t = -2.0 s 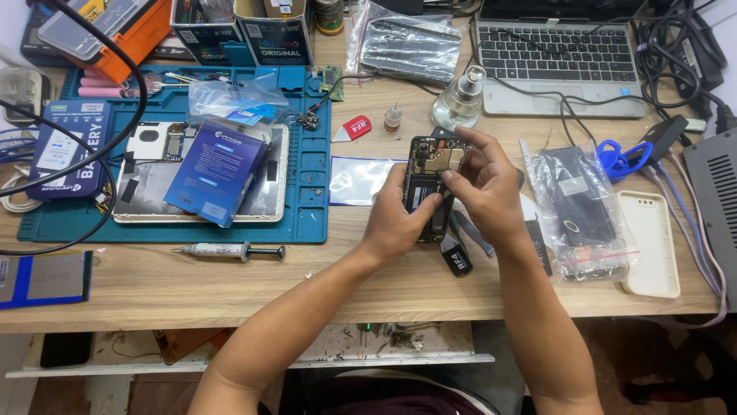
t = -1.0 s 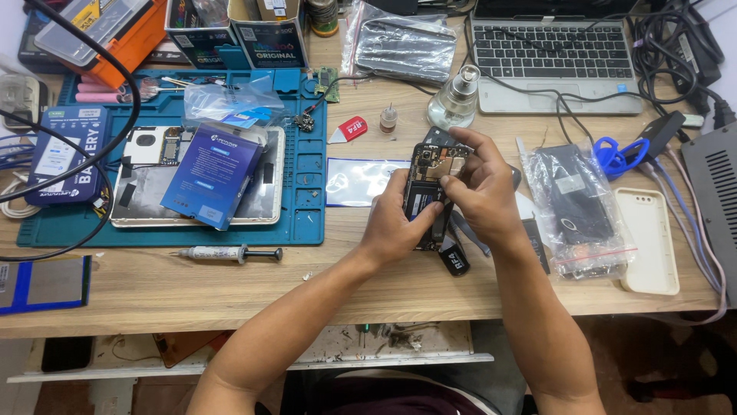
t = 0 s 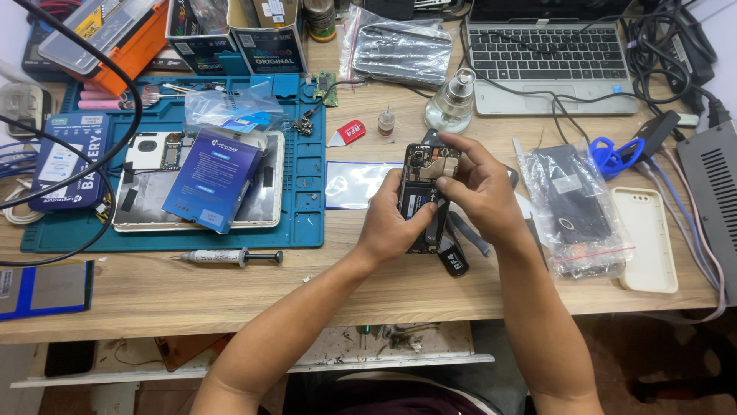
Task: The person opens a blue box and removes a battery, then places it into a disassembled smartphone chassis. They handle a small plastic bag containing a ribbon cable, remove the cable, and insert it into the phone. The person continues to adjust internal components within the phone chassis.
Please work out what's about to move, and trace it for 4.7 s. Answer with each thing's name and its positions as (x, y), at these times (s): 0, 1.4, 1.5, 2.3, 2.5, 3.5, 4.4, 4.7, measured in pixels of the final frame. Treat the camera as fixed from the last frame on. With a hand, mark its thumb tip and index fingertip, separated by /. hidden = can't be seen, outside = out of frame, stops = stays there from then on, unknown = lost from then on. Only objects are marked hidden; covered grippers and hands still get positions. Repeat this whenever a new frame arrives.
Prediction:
opened smartphone chassis with battery: (426, 197) (422, 198) (416, 196) (401, 199) (404, 200) (403, 202) (384, 161) (412, 157)
left hand: (433, 205)/(424, 188) (432, 200)/(426, 180) (425, 193)/(418, 177) (396, 174)/(378, 156) (401, 179)/(369, 150) (399, 178)/(370, 145) (382, 155)/(370, 146) (322, 158)/(378, 148)
right hand: (443, 190)/(444, 143) (443, 180)/(445, 132) (437, 184)/(448, 132) (422, 212)/(417, 167) (421, 214)/(414, 170) (419, 215)/(411, 170) (424, 203)/(429, 140) (435, 183)/(470, 130)

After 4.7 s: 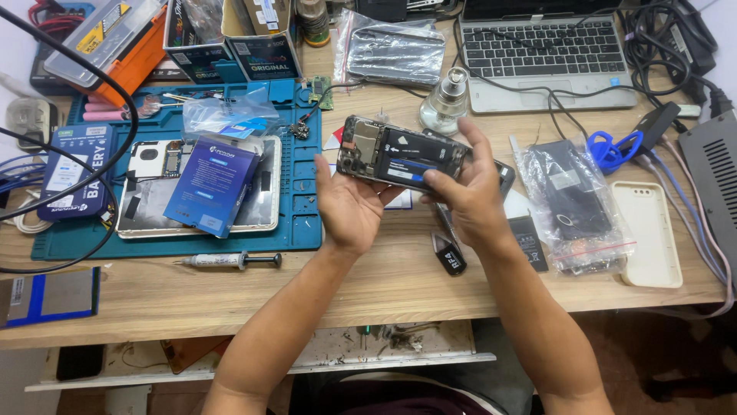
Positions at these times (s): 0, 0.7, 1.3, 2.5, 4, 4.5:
opened smartphone chassis with battery: (404, 158) (421, 203) (421, 204) (424, 221) (428, 222) (430, 224)
left hand: (315, 161)/(371, 150) (422, 184)/(422, 190) (419, 189)/(418, 198) (429, 207)/(426, 213) (434, 215)/(429, 214) (432, 216)/(429, 218)
right hand: (428, 183)/(462, 129) (429, 182)/(435, 145) (429, 183)/(431, 146) (429, 186)/(426, 169) (434, 193)/(424, 174) (431, 194)/(423, 180)

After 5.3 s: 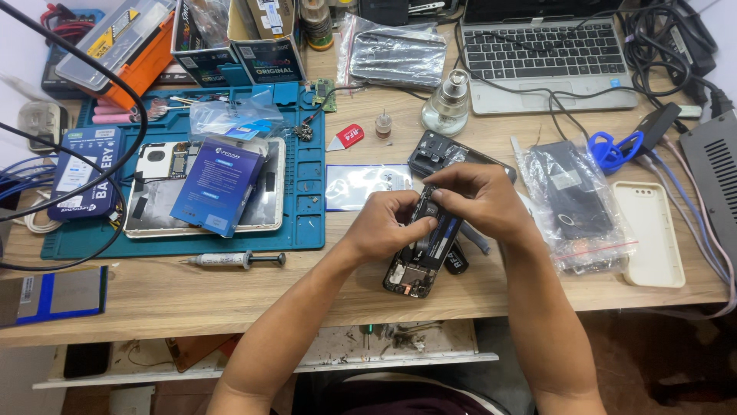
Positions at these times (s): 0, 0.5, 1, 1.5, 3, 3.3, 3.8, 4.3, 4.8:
opened smartphone chassis with battery: (426, 240) (424, 243) (423, 244) (423, 245) (428, 217) (416, 201) stops
left hand: (435, 225)/(429, 228) (434, 223)/(427, 230) (430, 217)/(427, 230) (429, 220)/(426, 233) (418, 190)/(420, 202) (384, 160)/(414, 176) (391, 178)/(441, 187) (394, 176)/(444, 192) (402, 177)/(444, 191)
right hand: (436, 199)/(426, 186) (434, 203)/(424, 187) (433, 204)/(424, 191) (432, 207)/(425, 195) (439, 194)/(439, 151) (427, 202)/(431, 171) (429, 196)/(433, 167) (433, 190)/(431, 172) (437, 187)/(443, 146)

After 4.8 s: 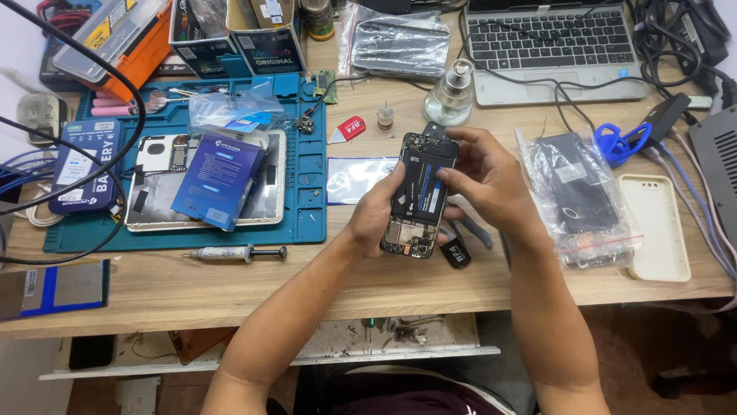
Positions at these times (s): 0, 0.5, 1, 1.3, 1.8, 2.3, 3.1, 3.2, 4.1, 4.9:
opened smartphone chassis with battery: (420, 195) (421, 199) (429, 216) (430, 218) (429, 221) (430, 223) stops
left hand: (406, 169)/(448, 183) (418, 178)/(437, 187) (441, 198)/(456, 215) (444, 199)/(459, 220) (443, 204)/(457, 227) (446, 207)/(459, 227) (443, 207)/(450, 225) (445, 209)/(453, 227) stops
right hand: (441, 180)/(448, 137) (439, 184)/(444, 136) (443, 186)/(442, 148) (442, 184)/(440, 152) (443, 186)/(437, 154) (443, 186)/(435, 162) (441, 190)/(432, 161) (443, 192)/(434, 159) (447, 192)/(436, 145) (443, 192)/(433, 151)

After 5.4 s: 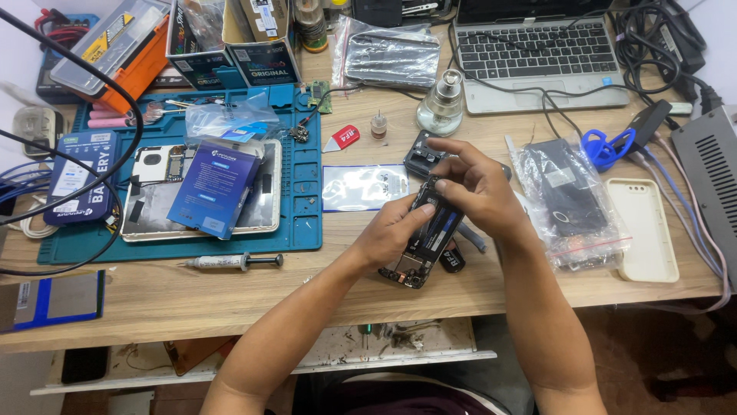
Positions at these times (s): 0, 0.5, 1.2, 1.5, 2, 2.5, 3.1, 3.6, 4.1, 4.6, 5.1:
opened smartphone chassis with battery: (423, 234) (420, 235) (420, 228) (402, 207) (401, 201) (406, 202) (391, 189) (391, 187) (393, 177) (392, 165) (427, 201)
left hand: (437, 215)/(450, 235) (439, 222)/(452, 236) (422, 201)/(447, 200) (381, 179)/(408, 172) (377, 172)/(409, 175) (385, 179)/(412, 186) (366, 166)/(392, 176) (364, 168)/(389, 177) (390, 169)/(389, 156) (332, 159)/(371, 153) (421, 196)/(431, 201)
right hand: (440, 192)/(429, 147) (438, 200)/(427, 151) (449, 169)/(440, 136) (430, 180)/(428, 150) (421, 197)/(421, 160) (426, 192)/(424, 166) (418, 212)/(417, 151) (421, 205)/(420, 147) (412, 201)/(423, 142) (421, 189)/(441, 131) (447, 174)/(465, 129)

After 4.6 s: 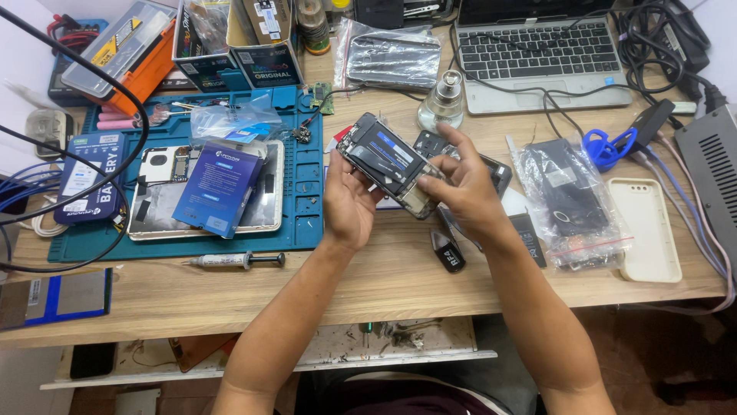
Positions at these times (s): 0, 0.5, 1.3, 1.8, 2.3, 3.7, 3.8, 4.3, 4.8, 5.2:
opened smartphone chassis with battery: (390, 165) (425, 200) (409, 186) (409, 182) (408, 182) (420, 188) (421, 189) (423, 190) (419, 188) (414, 188)
left hand: (332, 159)/(370, 153) (419, 195)/(429, 200) (414, 187)/(413, 183) (409, 178)/(413, 178) (412, 182)/(411, 178) (426, 191)/(424, 188) (426, 191)/(425, 189) (426, 193)/(427, 187) (424, 193)/(424, 187) (413, 183)/(419, 184)
right hand: (419, 189)/(440, 132) (445, 174)/(463, 130) (434, 176)/(435, 144) (427, 187)/(436, 138) (433, 179)/(436, 139) (428, 184)/(433, 157) (426, 186)/(432, 159) (427, 191)/(431, 161) (434, 189)/(433, 153) (435, 193)/(434, 149)

